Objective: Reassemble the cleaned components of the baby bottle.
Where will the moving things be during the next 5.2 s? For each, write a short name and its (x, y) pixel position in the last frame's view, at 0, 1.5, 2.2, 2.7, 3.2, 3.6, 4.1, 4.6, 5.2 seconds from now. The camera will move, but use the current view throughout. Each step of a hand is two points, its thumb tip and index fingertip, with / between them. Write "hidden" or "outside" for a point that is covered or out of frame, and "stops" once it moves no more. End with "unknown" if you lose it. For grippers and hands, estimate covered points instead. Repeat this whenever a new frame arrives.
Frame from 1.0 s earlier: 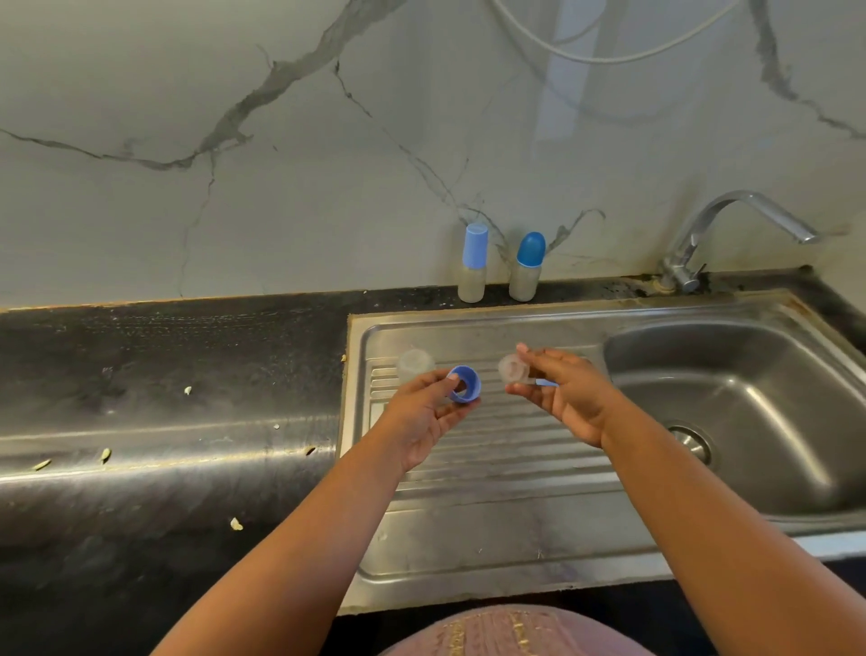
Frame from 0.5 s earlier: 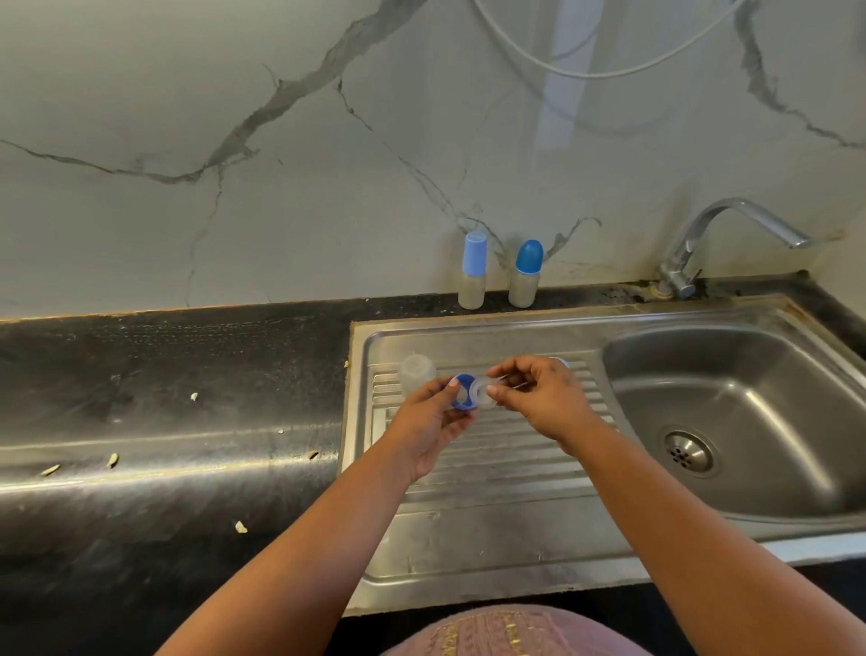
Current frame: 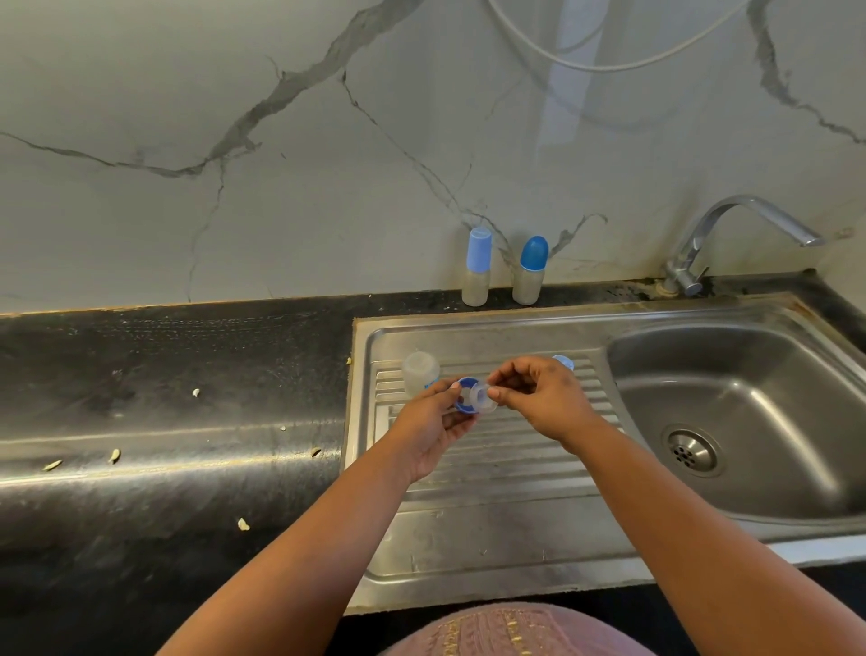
blue bottle collar ring: (467, 395) (470, 366) (475, 375) (475, 363) (477, 365) (481, 366) (504, 390) (519, 350) (513, 361)
clear silicone bottle nipple: (482, 396) (490, 367) (492, 374) (501, 361) (490, 360) (499, 364) (521, 387) (541, 347) (533, 358)
clear printed baby bottle body: (421, 372) (421, 372) (421, 372) (421, 372) (421, 372) (421, 372) (426, 367) (474, 351) (474, 356)
left hand: (461, 390)/(474, 385) (475, 356)/(480, 349) (478, 373)/(484, 360) (486, 386)/(483, 346) (473, 346)/(492, 350) (490, 363)/(489, 345) (454, 383)/(428, 333) (442, 348)/(446, 338) (470, 368)/(447, 338)
right hand: (490, 393)/(489, 382) (503, 355)/(496, 353) (491, 375)/(488, 364) (509, 344)/(499, 346) (494, 359)/(490, 347) (497, 357)/(490, 345) (519, 382)/(514, 379) (526, 358)/(531, 339) (516, 354)/(511, 346)

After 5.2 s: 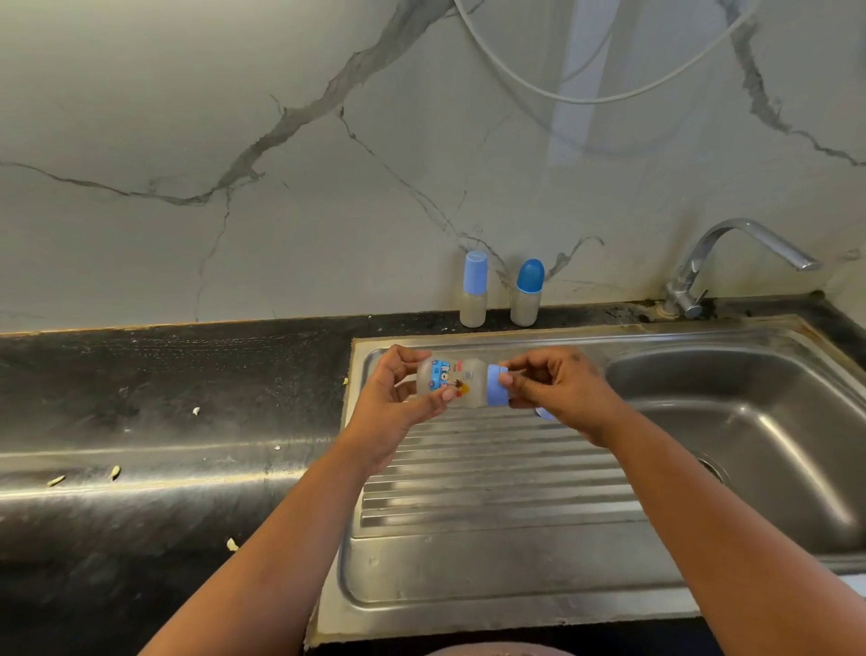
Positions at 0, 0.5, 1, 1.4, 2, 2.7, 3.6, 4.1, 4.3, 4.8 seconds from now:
blue bottle collar ring: (497, 385) (538, 376) (558, 372) (562, 359) (500, 370) (522, 353) (518, 344) (449, 323) (438, 308) (426, 299)
clear silicone bottle nipple: (517, 383) (543, 366) (568, 348) (564, 334) (499, 350) (528, 333) hidden hidden hidden hidden
clear printed baby bottle body: (453, 381) (498, 380) (547, 412) (566, 405) (505, 409) (513, 389) (495, 370) (453, 344) (438, 327) (427, 316)
light blue bottle cap: (547, 410) (547, 410) (547, 410) (547, 410) (552, 397) (562, 314) (535, 321) (448, 297) (439, 287) (425, 281)
left hand: (452, 393)/(432, 362) (504, 392)/(470, 370) (564, 426)/(540, 407) (558, 396)/(566, 390) (508, 394)/(501, 399) (522, 377)/(516, 376) (514, 373)/(492, 350) (444, 346)/(442, 327) (432, 328)/(426, 313) (413, 318)/(413, 305)
right hand: (500, 379)/(495, 370) (528, 370)/(523, 363) (564, 373)/(540, 356) (566, 358)/(526, 364) (546, 411)/(536, 376) (572, 312)/(573, 290) (537, 323)/(541, 298) (462, 346)/(458, 319) (442, 331)/(447, 308) (434, 318)/(435, 292)

